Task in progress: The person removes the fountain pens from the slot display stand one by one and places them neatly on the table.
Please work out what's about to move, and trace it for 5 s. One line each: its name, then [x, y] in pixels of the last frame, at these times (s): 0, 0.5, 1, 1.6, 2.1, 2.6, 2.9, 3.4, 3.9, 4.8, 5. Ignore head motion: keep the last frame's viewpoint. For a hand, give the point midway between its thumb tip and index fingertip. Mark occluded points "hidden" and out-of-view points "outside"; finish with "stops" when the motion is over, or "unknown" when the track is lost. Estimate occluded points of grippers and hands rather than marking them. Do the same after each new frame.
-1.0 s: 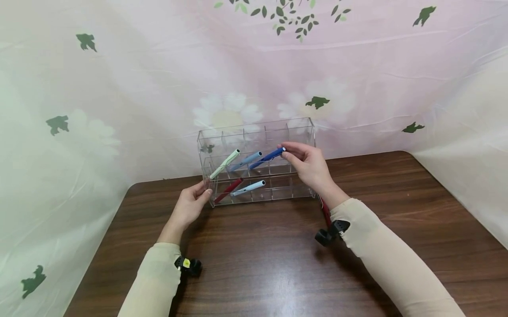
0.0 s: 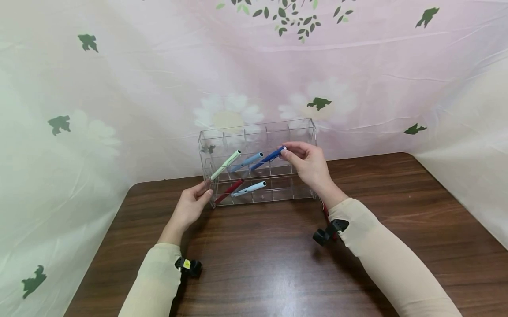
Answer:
dark blue fountain pen: [268, 158] [274, 155] [281, 151] [290, 148] [301, 153] [320, 163] [329, 171] [339, 182] [345, 191] [355, 203] [353, 206]
right hand: [286, 149] [293, 145] [302, 140] [313, 134] [320, 134] [329, 136] [334, 141] [340, 150] [345, 158] [355, 173] [355, 177]

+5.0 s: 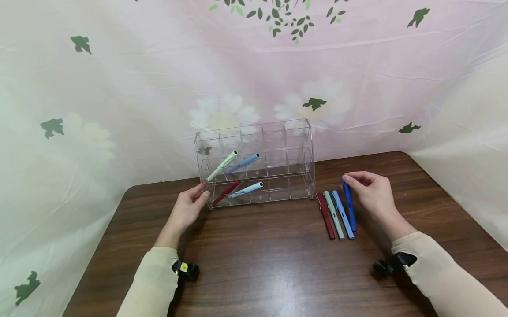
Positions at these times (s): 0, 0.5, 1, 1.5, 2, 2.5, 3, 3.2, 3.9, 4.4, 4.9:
dark blue fountain pen: [349, 205] [351, 212] [352, 216] [352, 215] [344, 211] stops
right hand: [351, 176] [351, 183] [348, 189] [347, 190] [352, 185] [342, 176] [328, 175] [322, 175] [300, 178] [284, 181] [272, 183]

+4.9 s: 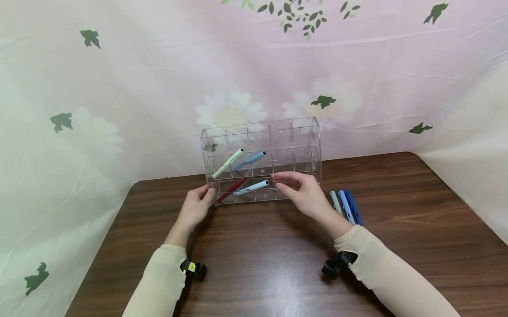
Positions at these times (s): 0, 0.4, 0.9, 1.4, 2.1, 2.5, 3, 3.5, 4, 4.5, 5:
pale ice-blue fountain pen: [252, 188] [252, 188] [252, 187] [253, 186] [257, 185] [263, 181] [271, 178] [284, 182] [298, 182] [322, 188] [339, 189]
right hand: [278, 181] [271, 182] [265, 183] [267, 183] [273, 179] [280, 175] [291, 170] [302, 168] [316, 165] [333, 163] [347, 162]

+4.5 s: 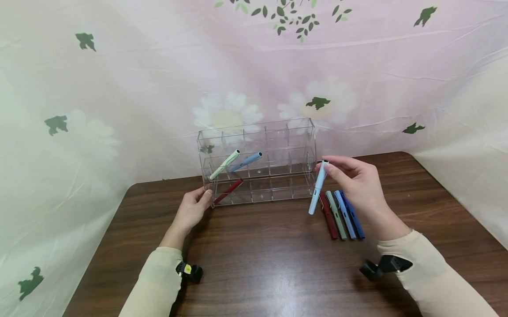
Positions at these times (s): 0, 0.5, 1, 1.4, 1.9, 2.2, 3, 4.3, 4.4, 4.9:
pale ice-blue fountain pen: [317, 188] [335, 189] [350, 192] [353, 196] [358, 200] [359, 203] [360, 210] [364, 216] stops
right hand: [328, 163] [342, 162] [354, 164] [358, 167] [361, 171] [360, 174] [359, 182] [360, 191] [360, 191] [362, 181]

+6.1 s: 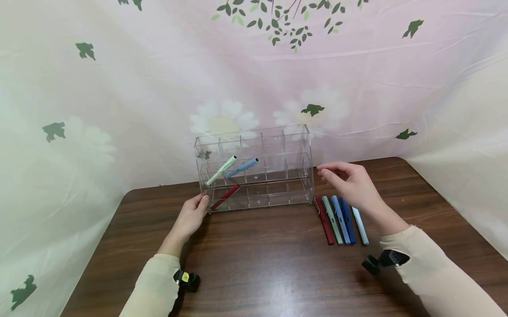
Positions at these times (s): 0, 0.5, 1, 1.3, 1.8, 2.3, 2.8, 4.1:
right hand: [325, 170] [312, 169] [303, 169] [297, 169] [286, 168] [275, 165] [264, 161] [258, 160]

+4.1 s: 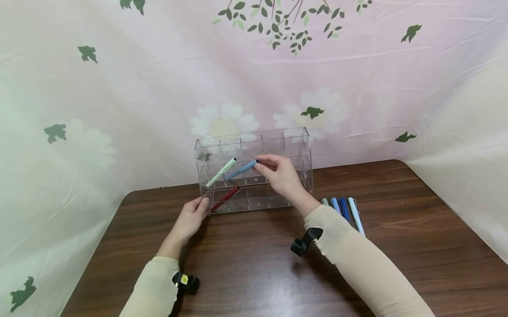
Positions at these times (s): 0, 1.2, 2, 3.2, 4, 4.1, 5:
steel-blue fountain pen: [242, 169] [253, 160] [266, 158] [293, 174] [309, 183] [312, 184] [332, 193]
right hand: [258, 162] [271, 153] [287, 149] [310, 158] [322, 162] [324, 163] [341, 167]

